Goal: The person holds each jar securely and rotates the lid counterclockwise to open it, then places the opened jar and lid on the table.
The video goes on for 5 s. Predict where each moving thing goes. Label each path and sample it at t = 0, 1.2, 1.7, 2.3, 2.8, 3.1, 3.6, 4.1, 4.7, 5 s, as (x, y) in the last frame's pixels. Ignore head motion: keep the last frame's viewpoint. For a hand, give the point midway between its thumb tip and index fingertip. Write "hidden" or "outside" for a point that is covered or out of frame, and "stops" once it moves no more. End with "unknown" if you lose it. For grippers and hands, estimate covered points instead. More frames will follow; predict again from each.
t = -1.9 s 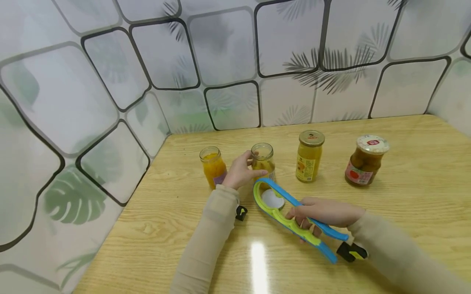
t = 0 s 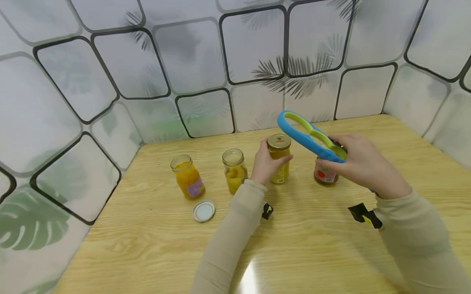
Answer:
blue and green jar opener: (312, 137) (285, 162) (283, 164) (283, 164) (283, 165) (283, 165) (282, 165) (280, 166) stops
tall jar of yellow fruit with yellow label: (280, 162) (284, 188) (285, 189) (286, 189) (287, 190) (287, 190) (286, 190) (285, 192) stops
gold jar lid with white underside: (279, 141) (285, 163) (287, 164) (287, 164) (288, 164) (288, 164) (287, 164) (286, 166) stops
left hand: (280, 146) (289, 173) (290, 172) (290, 171) (294, 175) (295, 175) (294, 176) (293, 176) (293, 183) (293, 183)
right hand: (319, 151) (297, 168) (294, 169) (303, 168) (305, 169) (306, 167) (306, 165) (306, 168) (302, 167) (302, 168)

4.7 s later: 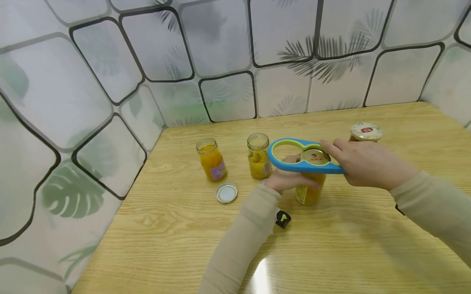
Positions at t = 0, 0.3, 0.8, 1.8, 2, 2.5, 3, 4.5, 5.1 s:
blue and green jar opener: (307, 157) (307, 157) (315, 150) (348, 148) (352, 151) (355, 153) (351, 164) (325, 189) (325, 189)
tall jar of yellow fruit with yellow label: (311, 183) (310, 183) (310, 181) (313, 162) (314, 156) (315, 150) stops
gold jar lid with white underside: (315, 157) (315, 156) (318, 149) (344, 146) (348, 148) (352, 148) (348, 158) (326, 185) (343, 191)
left hand: (320, 172) (321, 172) (319, 176) (320, 157) (320, 150) (319, 142) (304, 154) (284, 168) (283, 168)
right hand: (332, 155) (332, 156) (330, 160) (344, 165) (346, 168) (346, 172) (337, 181) (309, 198) (310, 198)

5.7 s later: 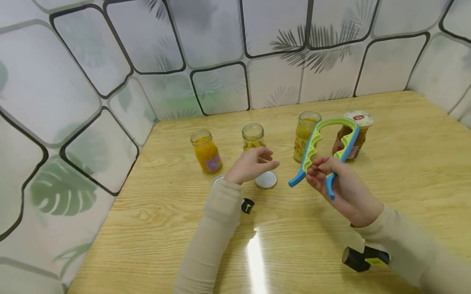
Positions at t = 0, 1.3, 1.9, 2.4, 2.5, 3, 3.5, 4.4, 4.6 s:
blue and green jar opener: (327, 152) (398, 78) (423, 71) (426, 68) (426, 68) (432, 67) (423, 69) (315, 152) (312, 158)
gold jar lid with white underside: (336, 180) (336, 180) (342, 184) hidden hidden hidden (319, 178) stops
jar of dark red fruit with pink label: (350, 140) (350, 140) (350, 140) (350, 140) (350, 140) (362, 140) (365, 168) (303, 181) (300, 183)
white jar lid with red logo: (358, 118) (358, 118) (358, 118) (358, 118) (358, 118) (361, 120) (364, 147) (296, 158) (294, 158)
left hand: (276, 158) (317, 158) (351, 163) (329, 180) (331, 175) (358, 129) (362, 159) (299, 170) (297, 169)
right hand: (316, 162) (383, 106) (408, 97) (411, 97) (411, 96) (417, 97) (413, 97) (338, 153) (334, 159)

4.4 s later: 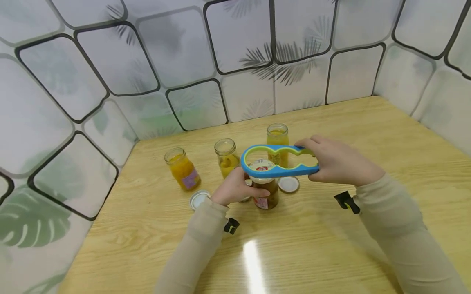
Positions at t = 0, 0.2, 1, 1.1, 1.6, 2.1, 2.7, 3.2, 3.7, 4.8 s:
blue and green jar opener: (281, 161) (279, 167) (280, 170) (281, 172) (281, 173) (282, 171) (289, 161) (311, 128) (341, 98) hidden
jar of dark red fruit with pink label: (266, 191) (264, 193) (264, 195) (264, 197) (265, 200) (264, 198) (266, 193) (310, 177) (319, 150) (320, 143)
white jar lid with red logo: (262, 168) (260, 169) (260, 170) (259, 173) (260, 174) (259, 169) (266, 156) (294, 120) (329, 75) hidden
left hand: (268, 180) (267, 178) (266, 181) (265, 182) (265, 186) (265, 186) (269, 190) (313, 175) (323, 146) unknown
right hand: (302, 161) (300, 167) (301, 169) (301, 170) (301, 171) (301, 171) (308, 163) (329, 143) (343, 122) unknown

